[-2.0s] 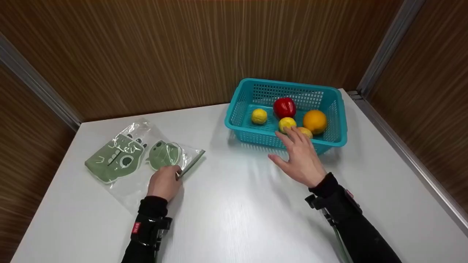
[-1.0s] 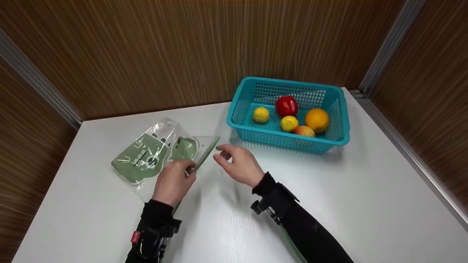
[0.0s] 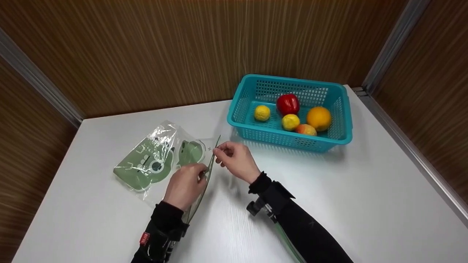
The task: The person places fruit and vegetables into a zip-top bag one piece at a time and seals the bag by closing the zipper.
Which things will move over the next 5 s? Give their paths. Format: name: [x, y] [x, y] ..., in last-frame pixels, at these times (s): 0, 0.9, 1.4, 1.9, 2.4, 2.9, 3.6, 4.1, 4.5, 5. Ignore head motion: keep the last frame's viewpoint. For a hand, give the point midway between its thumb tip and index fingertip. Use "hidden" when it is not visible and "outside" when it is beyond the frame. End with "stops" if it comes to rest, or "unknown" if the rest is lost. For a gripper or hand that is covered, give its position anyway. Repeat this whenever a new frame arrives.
left hand: [210, 174] [195, 158] [170, 147] [146, 144] [164, 149] [169, 149] [171, 150] [176, 151] stops
right hand: [218, 150] [217, 154] [216, 160] [216, 158] [215, 160] [232, 141] [303, 121] [303, 122] [302, 130] [301, 128]

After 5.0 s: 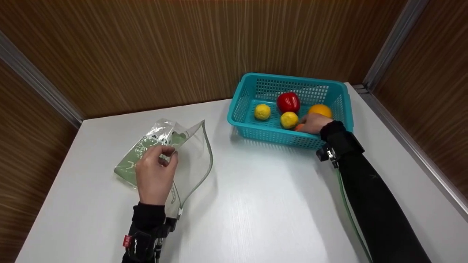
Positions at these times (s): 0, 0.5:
red-yellow peach: [301, 128] [301, 109]
right hand: [302, 126] [298, 108]

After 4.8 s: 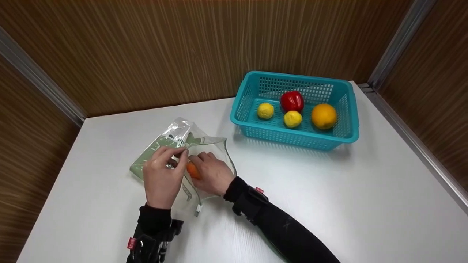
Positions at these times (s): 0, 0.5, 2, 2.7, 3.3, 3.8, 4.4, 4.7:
right hand: [196, 166] [197, 167] [235, 138] [286, 111] [290, 116] [289, 118] [291, 127] [292, 128]

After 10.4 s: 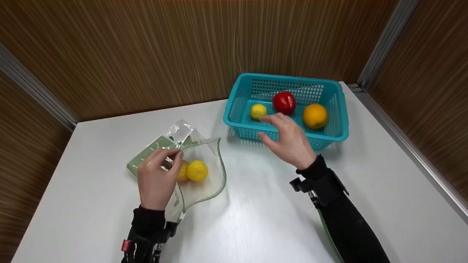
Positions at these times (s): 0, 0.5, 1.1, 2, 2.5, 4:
right hand: [262, 127] [287, 117] [295, 113] [307, 110] [311, 111] [306, 115]

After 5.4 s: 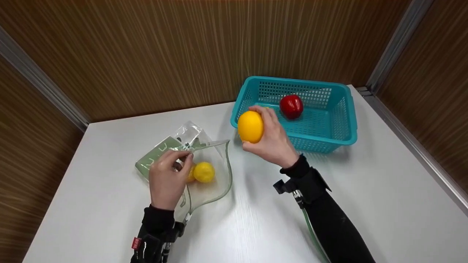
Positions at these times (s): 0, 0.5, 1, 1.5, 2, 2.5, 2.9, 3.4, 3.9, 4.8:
clear zip-top bag with green cartoon print: [185, 167] [183, 165] [180, 164] [175, 167] [180, 167] [182, 167] [181, 165] stops
large orange: [251, 126] [239, 139] [231, 152] [219, 170] [213, 176] [207, 174] [205, 173] [204, 175] [201, 175] [200, 173]
left hand: [196, 153] [194, 153] [188, 151] [192, 151] [196, 152] [205, 156] [206, 156] [207, 156] [201, 154] [190, 151]
right hand: [251, 125] [238, 137] [228, 150] [218, 169] [212, 174] [208, 170] [208, 169] [205, 170] [201, 170] [216, 164]

